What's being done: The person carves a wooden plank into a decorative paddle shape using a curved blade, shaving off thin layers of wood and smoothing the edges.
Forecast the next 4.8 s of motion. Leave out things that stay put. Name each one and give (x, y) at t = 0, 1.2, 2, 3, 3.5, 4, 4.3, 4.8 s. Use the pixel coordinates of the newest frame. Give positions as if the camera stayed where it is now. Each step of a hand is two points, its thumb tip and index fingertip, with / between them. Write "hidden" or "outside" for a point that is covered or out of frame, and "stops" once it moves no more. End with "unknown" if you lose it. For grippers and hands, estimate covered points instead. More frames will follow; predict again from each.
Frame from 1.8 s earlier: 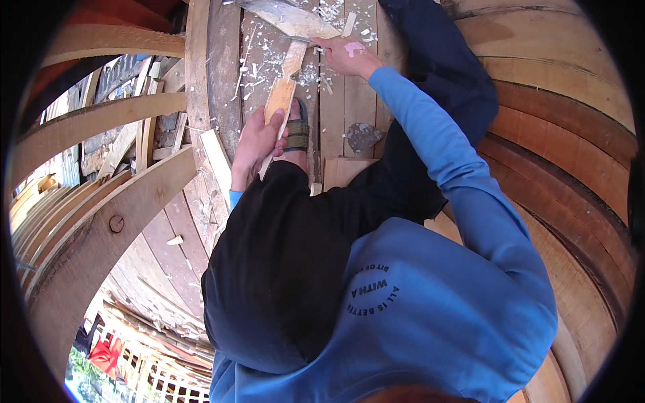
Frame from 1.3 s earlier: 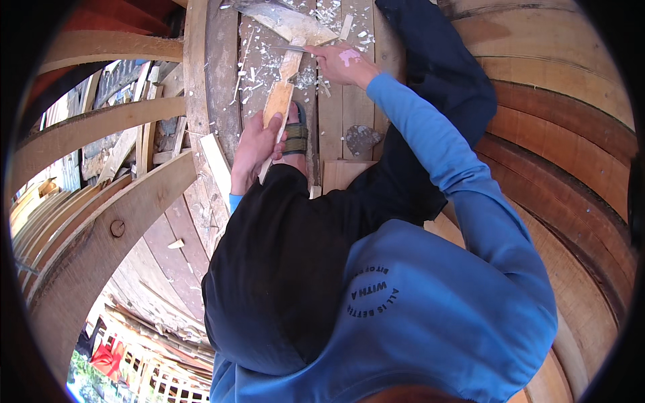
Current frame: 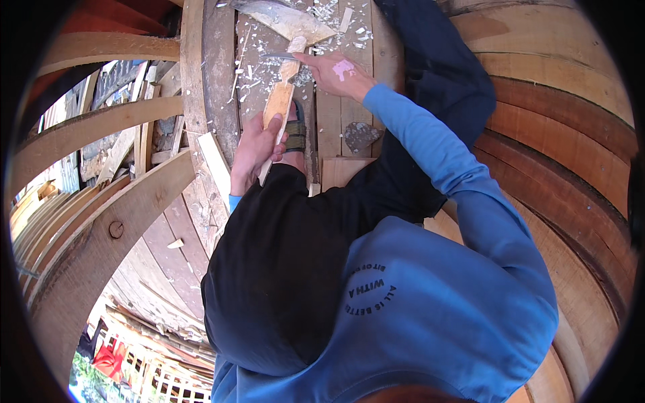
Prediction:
carved wooden paddle: (279, 100) (261, 67) (297, 79) (300, 86) (292, 82) (291, 79) (280, 75) (287, 75)
curved knife with wooden handle: (291, 55) (338, 52) (386, 53) stops
left hand: (280, 112)/(284, 118) (267, 97)/(269, 91) (291, 111)/(291, 108) (291, 116)/(294, 110) (286, 109)/(289, 102) (290, 113)/(290, 106) (280, 109)/(281, 95) (282, 111)/(285, 104)
right hand: (320, 64)/(301, 52) (340, 64)/(350, 46) outside outside outside outside outside outside

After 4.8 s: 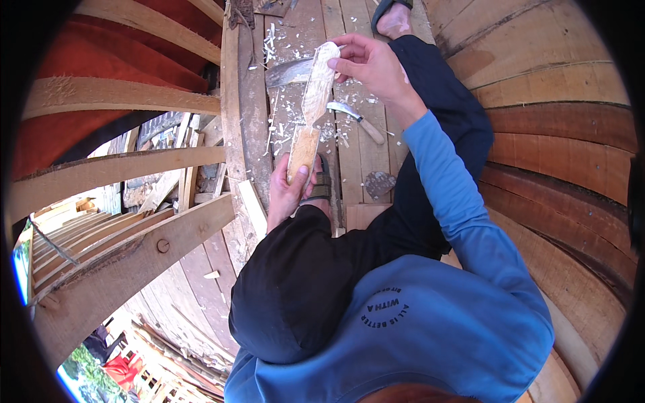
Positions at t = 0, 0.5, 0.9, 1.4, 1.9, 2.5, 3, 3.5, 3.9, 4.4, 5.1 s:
carved wooden paddle: (306, 135) (304, 129) (299, 149) (297, 147) (311, 148) (308, 146) (310, 143) (296, 143) (291, 143) (291, 142) (305, 142)
curved knife with wooden handle: (357, 117) (357, 117) (357, 117) (357, 117) (357, 117) (357, 117) (357, 117) (357, 117) (348, 121) (316, 109) (271, 122)
left hand: (305, 165)/(308, 158) (303, 164)/(304, 154) (295, 163)/(291, 155) (286, 172)/(282, 161) (317, 173)/(295, 165) (310, 170)/(298, 168) (299, 166)/(293, 163) (306, 167)/(300, 162) (305, 164)/(303, 162) (295, 157)/(301, 157) (306, 151)/(313, 153)
right hand: (331, 59)/(327, 48) (326, 74)/(322, 56) (324, 75)/(311, 79) (336, 96)/(320, 79) (355, 86)/(349, 71) (349, 89)/(348, 69) (352, 80)/(337, 76) (365, 110)/(375, 99) (368, 129)/(377, 116) (359, 97)/(365, 96) (338, 108)/(348, 103)

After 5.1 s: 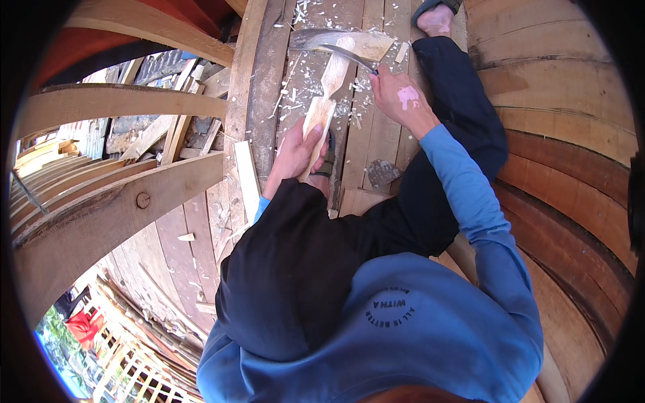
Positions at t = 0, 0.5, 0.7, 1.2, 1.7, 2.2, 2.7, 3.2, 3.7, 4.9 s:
carved wooden paddle: (321, 113) (319, 114) (321, 115) (315, 117) (308, 95) (301, 92) stops
curved knife with wooden handle: (370, 68) (378, 64) (383, 62) (361, 86) (389, 67) (385, 71) (392, 71) (395, 71) (397, 70) (382, 74)
left hand: (320, 122)/(326, 126) (319, 127)/(324, 129) (322, 128)/(326, 132) (321, 132)/(325, 134) (310, 95)/(304, 96) (453, 354)/(472, 330) outside/(502, 394) outside/(512, 395) outside/(513, 396) (495, 402)/(521, 387)
right hand: (365, 87)/(374, 85) (366, 85)/(377, 86) (369, 88)/(378, 88) (368, 80)/(378, 80) (381, 77)/(392, 77) (384, 90)/(392, 81) stops

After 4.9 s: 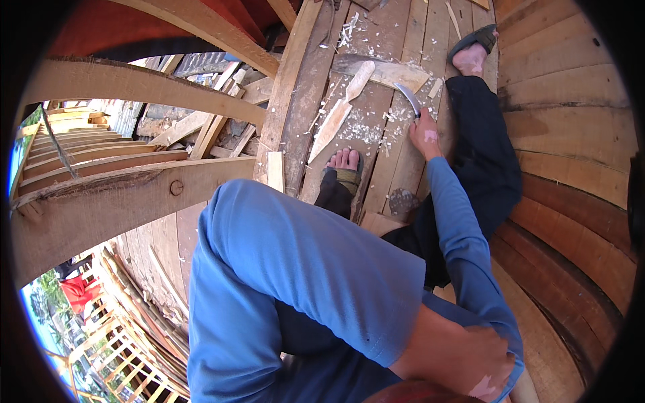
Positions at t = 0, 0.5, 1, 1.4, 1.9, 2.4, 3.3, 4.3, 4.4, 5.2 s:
carved wooden paddle: (339, 113) (339, 113) (339, 113) (342, 111) (353, 88) (363, 94) (360, 115) (359, 123) (360, 124) (362, 130)
curved knife with wooden handle: (416, 111) (419, 112) (415, 112) (415, 112) (423, 112) (416, 116) (401, 116) (408, 98) (418, 90) (397, 107)
left hand: outside outside/(508, 401) (346, 94)/(345, 96) (351, 121)/(331, 99) (359, 100)/(352, 91) (364, 87)/(375, 85) (370, 117)/(369, 111) (370, 127)/(371, 120) (371, 128)/(372, 122) (373, 135)/(374, 128)
right hand: (415, 123)/(421, 113) (415, 123)/(421, 114) (415, 124)/(419, 115) (410, 120)/(414, 119) (415, 117)/(415, 121) (397, 123)/(401, 127) (403, 121)/(408, 120) (401, 113)/(413, 125) (404, 109)/(415, 122) (413, 96)/(422, 113)

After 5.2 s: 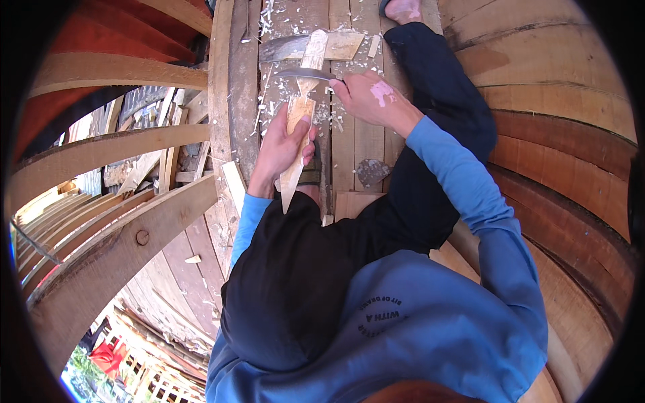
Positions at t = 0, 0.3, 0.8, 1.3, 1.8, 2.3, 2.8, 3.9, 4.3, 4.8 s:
curved knife with wooden handle: (332, 78) (347, 51) (351, 54) (334, 76) (330, 84) (330, 68) (347, 50) (329, 86) (335, 78) (328, 88)
right hand: (344, 60)/(361, 75) (341, 68)/(358, 81) (344, 66)/(362, 80) (341, 67)/(359, 83) (339, 77)/(355, 90) (335, 75)/(352, 88) (342, 62)/(358, 78) (336, 79)/(354, 93) (331, 82)/(351, 97) (337, 74)/(357, 90)

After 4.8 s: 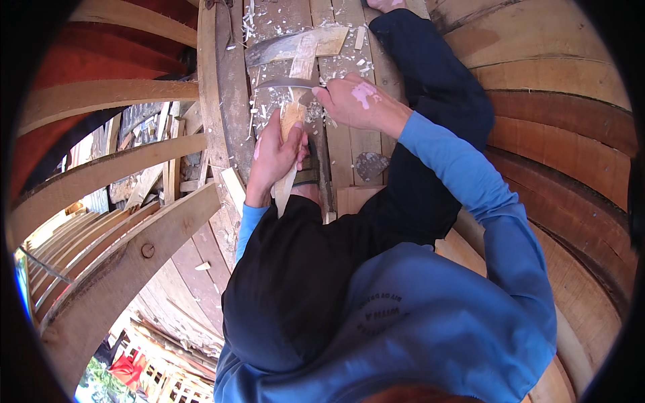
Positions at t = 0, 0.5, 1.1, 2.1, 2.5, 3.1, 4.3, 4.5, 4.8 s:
carved wooden paddle: (293, 118) (293, 118) (296, 118) (286, 111) stops
curved knife with wooden handle: (315, 86) (319, 85) (333, 53) (325, 70) (321, 81) (321, 49) (324, 54) (324, 34) (324, 49)
right hand: (322, 71)/(345, 84) (327, 67)/(348, 83) (331, 55)/(352, 72) (323, 84)/(341, 88) (321, 82)/(341, 87) (322, 50)/(343, 60) (321, 70)/(345, 79) (321, 61)/(346, 74) (322, 97)/(344, 98)

